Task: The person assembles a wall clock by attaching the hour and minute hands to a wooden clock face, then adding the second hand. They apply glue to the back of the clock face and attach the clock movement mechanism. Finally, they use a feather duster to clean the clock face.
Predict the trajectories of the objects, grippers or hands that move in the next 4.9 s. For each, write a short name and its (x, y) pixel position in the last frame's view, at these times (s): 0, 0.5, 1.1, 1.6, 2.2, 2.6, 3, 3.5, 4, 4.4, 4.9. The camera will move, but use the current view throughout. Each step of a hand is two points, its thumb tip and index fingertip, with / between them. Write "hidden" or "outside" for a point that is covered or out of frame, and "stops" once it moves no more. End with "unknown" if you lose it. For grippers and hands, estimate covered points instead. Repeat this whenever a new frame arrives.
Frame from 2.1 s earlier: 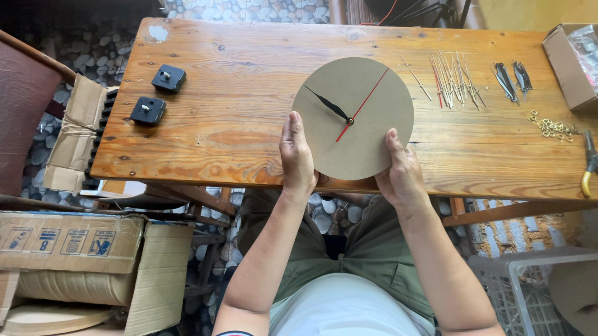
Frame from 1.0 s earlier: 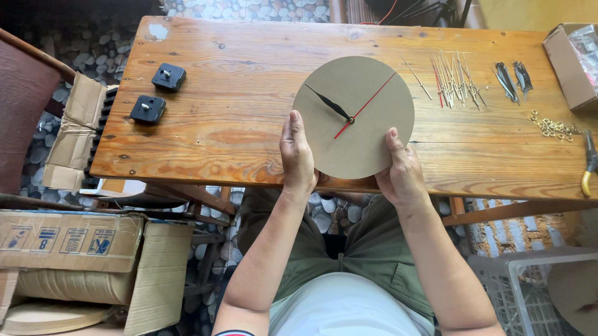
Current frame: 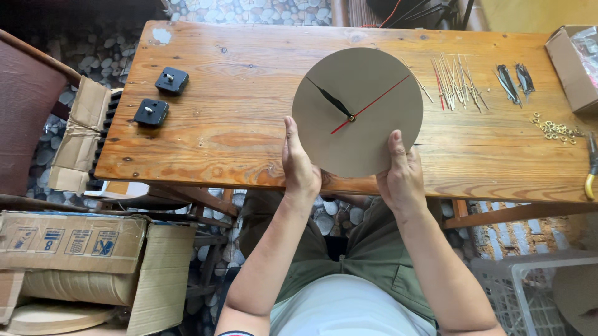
round wooden wall clock: (357, 113) (357, 111) (313, 145) (297, 156) (280, 192) (300, 182) (329, 175) (341, 167) (354, 142) (368, 128) (378, 114)
blue and white AA battery: hidden hidden (341, 153) (337, 164) (319, 196) (333, 186) hidden hidden hidden hidden hidden
left hand: (286, 114)/(304, 108) (314, 118)/(331, 120) (302, 168)/(335, 141) (326, 160)/(335, 146) (320, 188)/(332, 169) (335, 167)/(339, 150) (324, 139)/(345, 154) (336, 143)/(348, 157) (346, 115)/(363, 126) (350, 105)/(366, 110) (354, 88)/(366, 95)
right hand: (401, 127)/(379, 133) (370, 149)/(354, 151) (355, 157)/(351, 150) (336, 175)/(341, 162) (319, 207)/(327, 193) (327, 203)/(337, 178) (338, 193)/(348, 168) (353, 185)/(357, 163) (368, 162)/(369, 142) (384, 150)/(384, 138) (380, 136)/(386, 127)

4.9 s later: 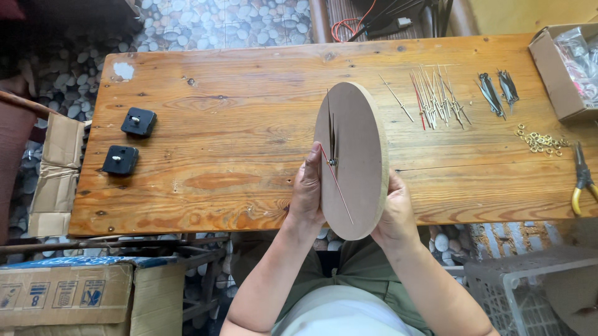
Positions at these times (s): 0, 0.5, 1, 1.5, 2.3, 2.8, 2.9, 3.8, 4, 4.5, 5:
round wooden wall clock: (350, 161) (361, 155) (354, 149) (356, 143) (334, 133) (336, 117) (328, 111) (293, 80) (288, 78) (258, 61) (261, 60)
black and purple feather duster: hidden hidden outside outside outside outside (590, 75) (451, 56) (413, 79) (392, 103) (338, 144)
left hand: (323, 135)/(336, 141) (325, 129)/(335, 135) (303, 139)/(308, 134) (298, 136)/(309, 135) (282, 127)/(292, 126) (275, 107)/(285, 115) (269, 97)/(280, 104) (237, 74)/(250, 75) (232, 70)/(244, 75) (230, 84)/(235, 81) (242, 93)/(246, 94)
right hand: (355, 183)/(361, 170) (388, 168)/(388, 154) (543, 113)/(547, 105) (549, 100)/(551, 102) outside unknown

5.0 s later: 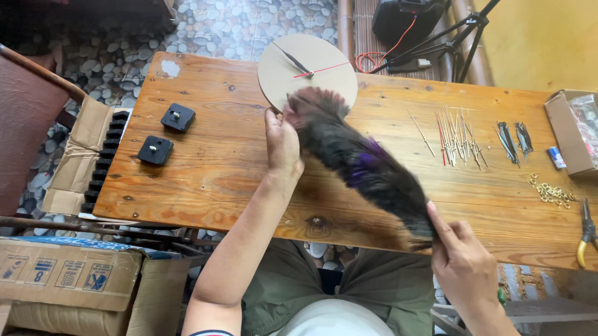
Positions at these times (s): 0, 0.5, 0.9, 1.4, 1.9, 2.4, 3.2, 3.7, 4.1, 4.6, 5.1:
round wooden wall clock: (307, 77) (309, 86) (312, 90) (310, 88) (309, 89) (311, 97) (322, 139) (311, 126) (315, 124) (315, 127) (312, 87)
black and purple feather duster: (364, 164) (453, 111) (422, 96) (433, 104) (408, 117) (476, 91) (417, 75) (466, 114) (468, 120) (443, 137) (490, 123)
left hand: (285, 104)/(287, 105) (283, 108)/(284, 107) (287, 112)/(288, 112) (287, 111)/(288, 110) (281, 109)/(284, 108) (271, 105)/(279, 107) (274, 98)/(296, 101) (253, 94)/(275, 95) (256, 94)/(278, 97) (258, 96)/(279, 101) (257, 99)/(282, 97)
right hand: (442, 236)/(432, 206) (513, 207)/(511, 178) (495, 175)/(489, 142) (478, 201)/(479, 168) (477, 194)/(474, 163) (516, 186)/(516, 154) (505, 146)/(493, 123) (524, 209)/(528, 183) (528, 218)/(526, 195) (516, 208)/(518, 184) (481, 232)/(477, 233)

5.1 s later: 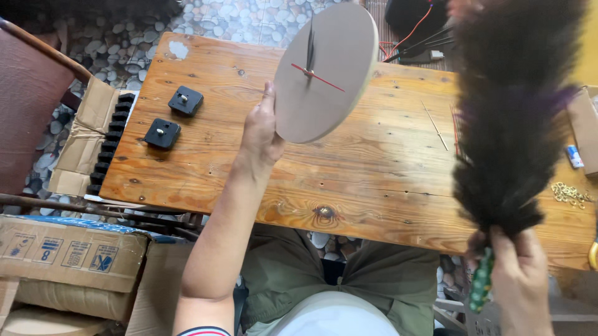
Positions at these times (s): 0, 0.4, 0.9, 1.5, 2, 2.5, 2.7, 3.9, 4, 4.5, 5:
round wooden wall clock: (325, 73) (290, 68) (288, 57) (281, 4) (281, 35) (289, 38) (297, 40) (322, 54) (320, 58) (315, 58) (321, 38)
black and purple feather duster: (509, 117) (356, 115) (409, 94) (334, 136) (348, 167) (357, 176) (392, 149) (351, 167) (389, 152) (366, 162) (342, 135)
left hand: (268, 84)/(294, 83) (326, 83)/(338, 73) (338, 96)/(335, 103) (296, 38)/(309, 14) (321, 52)/(353, 54) (307, 59)/(331, 65) (286, 66)/(306, 73) (301, 91)/(300, 78) (302, 94)/(298, 88) (307, 100)/(300, 89) (297, 109)/(295, 96)
right hand: (493, 228)/(489, 229) (373, 234)/(374, 220) (393, 213)/(394, 215) (380, 255)/(380, 225) (386, 273)/(384, 241) (403, 276)/(397, 246) (425, 265)/(425, 238) (410, 262)/(404, 230) (419, 260)/(414, 227) (410, 267)/(405, 234) (426, 250)/(427, 219)

